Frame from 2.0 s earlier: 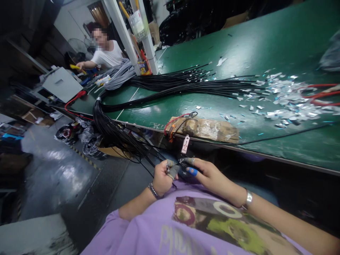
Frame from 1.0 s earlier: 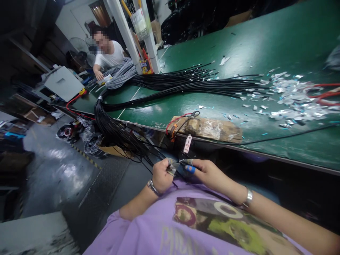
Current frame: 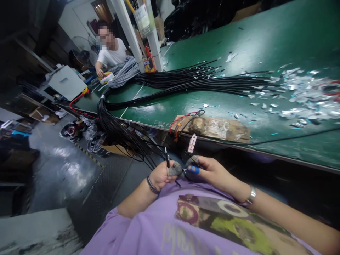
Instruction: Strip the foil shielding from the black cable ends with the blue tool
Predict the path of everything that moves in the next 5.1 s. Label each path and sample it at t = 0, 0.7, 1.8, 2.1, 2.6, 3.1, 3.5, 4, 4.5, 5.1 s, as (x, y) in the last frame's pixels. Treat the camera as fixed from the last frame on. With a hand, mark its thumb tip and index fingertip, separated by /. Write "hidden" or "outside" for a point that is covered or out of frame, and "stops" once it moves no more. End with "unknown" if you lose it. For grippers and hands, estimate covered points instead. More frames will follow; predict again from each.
black cable with foil-wrapped end: (175, 171) (176, 171) (178, 173) (178, 174) (179, 169) (181, 171) (180, 171) (182, 175) (181, 172) (188, 169)
small dark snipping tool: (191, 168) (191, 166) (194, 170) (194, 158) (195, 162) (195, 163) (195, 164) (196, 157) (197, 165) (208, 165)
left hand: (183, 170)/(176, 171) (186, 170)/(182, 175) (191, 174)/(181, 178) (189, 176)/(182, 179) (187, 168)/(181, 172) (192, 169)/(182, 173) (191, 171)/(183, 177) (196, 175)/(186, 177) (192, 170)/(184, 174) (202, 172)/(191, 176)
right hand: (188, 167)/(189, 170) (190, 164)/(186, 166) (189, 169)/(195, 174) (191, 157)/(198, 166) (192, 160)/(192, 163) (190, 163)/(193, 168) (190, 165)/(192, 168) (190, 158)/(194, 163) (189, 168)/(193, 170) (203, 169)/(203, 170)

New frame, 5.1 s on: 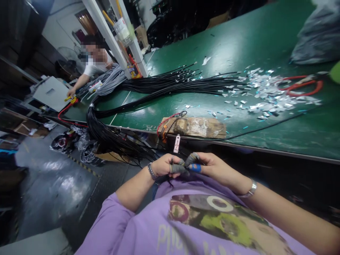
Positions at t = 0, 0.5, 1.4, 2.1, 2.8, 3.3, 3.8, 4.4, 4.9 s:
black cable with foil-wrapped end: (175, 169) (178, 174) (176, 175) (179, 165) (179, 174) (178, 174) (177, 172) (180, 178) (180, 177)
small dark snipping tool: (192, 163) (198, 160) (196, 165) (196, 160) (194, 170) (193, 170) (195, 168) (196, 173) (195, 172)
left hand: (188, 171)/(180, 176) (185, 174)/(179, 177) (186, 174)/(181, 178) (189, 164)/(181, 173) (182, 174)/(181, 176) (180, 176)/(183, 174) (179, 173)/(181, 171) (181, 179)/(180, 180) (182, 178)/(180, 180)
right hand: (187, 168)/(189, 169) (190, 164)/(193, 166) (187, 169)/(189, 172) (193, 159)/(193, 162) (193, 170)/(190, 174) (194, 171)/(187, 173) (195, 169)/(190, 172) (195, 175)/(196, 181) (193, 173)/(190, 178)

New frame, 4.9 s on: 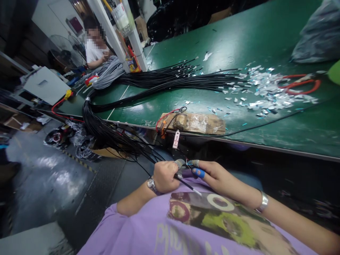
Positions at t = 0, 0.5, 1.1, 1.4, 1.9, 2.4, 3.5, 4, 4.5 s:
black cable with foil-wrapped end: (178, 172) (173, 169) (177, 173) (177, 172) (177, 171) (175, 169) (153, 171) (160, 167) (159, 172)
small dark snipping tool: (193, 168) (193, 166) (194, 160) (191, 162) (193, 158) (193, 159) (166, 167) (174, 165) (176, 164)
left hand: (179, 173)/(178, 175) (176, 169)/(178, 166) (179, 175)/(178, 175) (177, 174)/(181, 172) (178, 174)/(180, 172) (179, 170)/(183, 168) (160, 172)/(161, 170) (169, 169)/(168, 166) (163, 166)/(165, 162)
right hand: (191, 169)/(187, 174) (192, 166)/(190, 172) (189, 161)/(192, 165) (185, 163)/(191, 167) (188, 156)/(191, 165) (188, 156)/(190, 165) (178, 168)/(159, 166) (184, 167)/(175, 167) (185, 167)/(181, 171)

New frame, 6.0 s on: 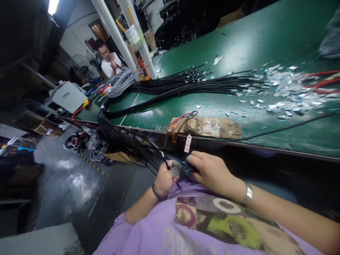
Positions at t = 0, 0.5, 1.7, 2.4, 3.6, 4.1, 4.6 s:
black cable with foil-wrapped end: (171, 169) (169, 170) (180, 173) (165, 172) (176, 173) stops
small dark snipping tool: (186, 166) (189, 163) (199, 167) (225, 159) (196, 165) (191, 167) (188, 166)
left hand: (182, 163)/(177, 172) (179, 163)/(173, 170) (186, 178)/(182, 178) (174, 171)/(171, 174) (184, 172)/(181, 176) (180, 168)/(178, 174) (181, 173)/(178, 178)
right hand: (195, 168)/(193, 171) (193, 164)/(190, 166) (191, 176)/(196, 176) (204, 166)/(213, 169) (185, 171)/(190, 173) (184, 171)/(189, 174) (182, 166)/(186, 170)

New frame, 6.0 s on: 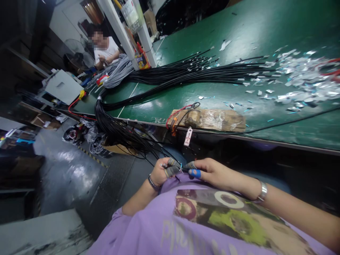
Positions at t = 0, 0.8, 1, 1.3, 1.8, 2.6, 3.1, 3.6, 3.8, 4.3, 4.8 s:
small dark snipping tool: (190, 169) (189, 168) (190, 160) (188, 164) (188, 166) (189, 161) (188, 163) (188, 163) (189, 166) (197, 160) (191, 164)
left hand: (180, 169)/(177, 171) (177, 166)/(175, 169) (183, 171)/(178, 172) (186, 173)/(179, 175) (183, 170)/(177, 172) (189, 167)/(182, 168) (189, 168)/(179, 170) (181, 167)/(177, 169) (186, 168)/(176, 170) (187, 171)/(180, 172) (187, 170)/(178, 170)
right hand: (186, 173)/(191, 180) (184, 171)/(193, 178) (184, 164)/(191, 169) (181, 167)/(188, 169) (189, 168)/(187, 170) (193, 165)/(194, 166) (190, 168)/(196, 166) (185, 166)/(187, 167) (195, 169)/(192, 172) (188, 167)/(192, 169) (187, 168)/(195, 169)

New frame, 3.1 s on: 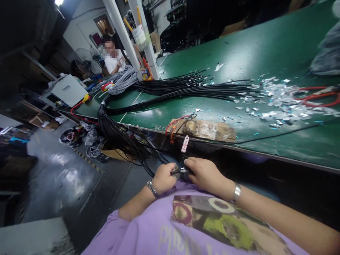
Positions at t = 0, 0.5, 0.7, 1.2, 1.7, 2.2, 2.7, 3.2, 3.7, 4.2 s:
black cable with foil-wrapped end: (175, 172) (171, 173) (172, 173) (174, 171) (175, 173) (173, 176) (165, 174) (169, 174) (169, 174) (160, 172)
small dark snipping tool: (185, 169) (185, 169) (186, 173) (193, 166) (188, 169) (187, 175) (209, 160) (183, 171) (182, 176) (194, 168)
left hand: (186, 174)/(176, 176) (179, 172)/(174, 175) (183, 173)/(174, 176) (184, 176)/(177, 177) (184, 175)/(175, 176) (183, 180)/(174, 180) (172, 176)/(169, 179) (177, 176)/(171, 179) (179, 177)/(171, 179) (167, 171)/(164, 176)
right hand: (187, 174)/(192, 172) (182, 171)/(184, 173) (191, 176)/(188, 178) (185, 173)/(189, 175) (183, 173)/(191, 175) (189, 181)/(188, 183) (191, 166)/(200, 170) (174, 173)/(183, 176) (188, 177)/(182, 180) (188, 170)/(195, 174)

